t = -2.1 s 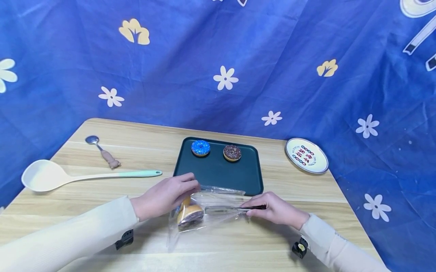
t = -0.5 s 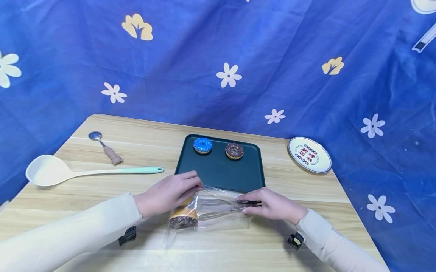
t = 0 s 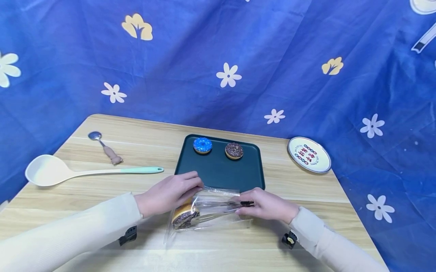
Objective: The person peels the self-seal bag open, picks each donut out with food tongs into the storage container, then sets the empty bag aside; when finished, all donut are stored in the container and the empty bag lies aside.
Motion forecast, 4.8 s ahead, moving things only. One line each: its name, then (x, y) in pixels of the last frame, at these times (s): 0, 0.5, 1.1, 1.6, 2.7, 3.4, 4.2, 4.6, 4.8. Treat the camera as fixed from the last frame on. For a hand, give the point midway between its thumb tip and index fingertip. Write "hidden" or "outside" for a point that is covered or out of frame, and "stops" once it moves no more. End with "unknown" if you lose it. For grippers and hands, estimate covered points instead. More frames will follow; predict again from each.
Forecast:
metal food tongs: (223, 206) (223, 206) (239, 202) (264, 200) (260, 168) (243, 164) (237, 171) (248, 172) (258, 172)
clear self-seal plastic bag: (208, 213) (208, 212) (207, 212) (206, 210) (209, 203) (207, 213) stops
chocolate sprinkled donut: (185, 216) (188, 214) (205, 209) (232, 201) (229, 161) (211, 158) (200, 165) stops
right hand: (221, 208) (223, 207) (239, 205) (266, 203) (259, 174) (239, 167) (228, 173) (240, 172) (251, 174)

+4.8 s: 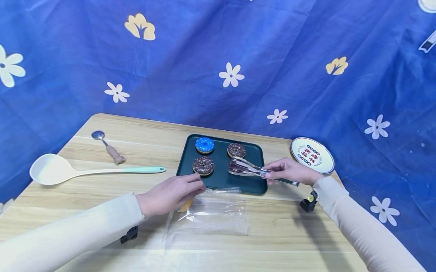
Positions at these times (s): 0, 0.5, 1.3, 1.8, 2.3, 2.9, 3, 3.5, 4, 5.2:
metal food tongs: (260, 173) (282, 191) (265, 200) (252, 203) (235, 205) (231, 206) (230, 207) (230, 207) (234, 208) (283, 191)
blue sprinkled donut: (185, 206) (185, 206) (185, 206) (185, 206) (185, 206) (185, 206) (185, 206) (194, 211) (198, 209) (246, 176)
right hand: (253, 175) (275, 194) (260, 204) (248, 206) (232, 209) (231, 215) (230, 216) (226, 212) (231, 212) (274, 193)

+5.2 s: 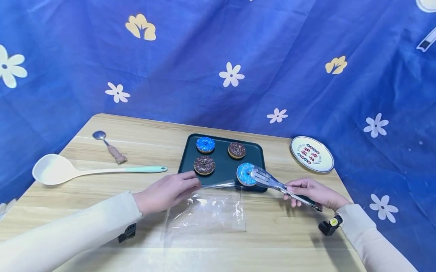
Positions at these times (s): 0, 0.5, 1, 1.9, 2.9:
metal food tongs: (283, 189) (272, 185) (269, 185) (287, 173) (292, 168)
clear self-seal plastic bag: (206, 212) (205, 213) (204, 214) (201, 227) (201, 225)
blue sprinkled donut: (247, 175) (237, 171) stops
left hand: (186, 190) (187, 194) (188, 199) (193, 212) (192, 226)
right hand: (275, 192) (262, 188) (259, 188) (277, 175) (285, 171)

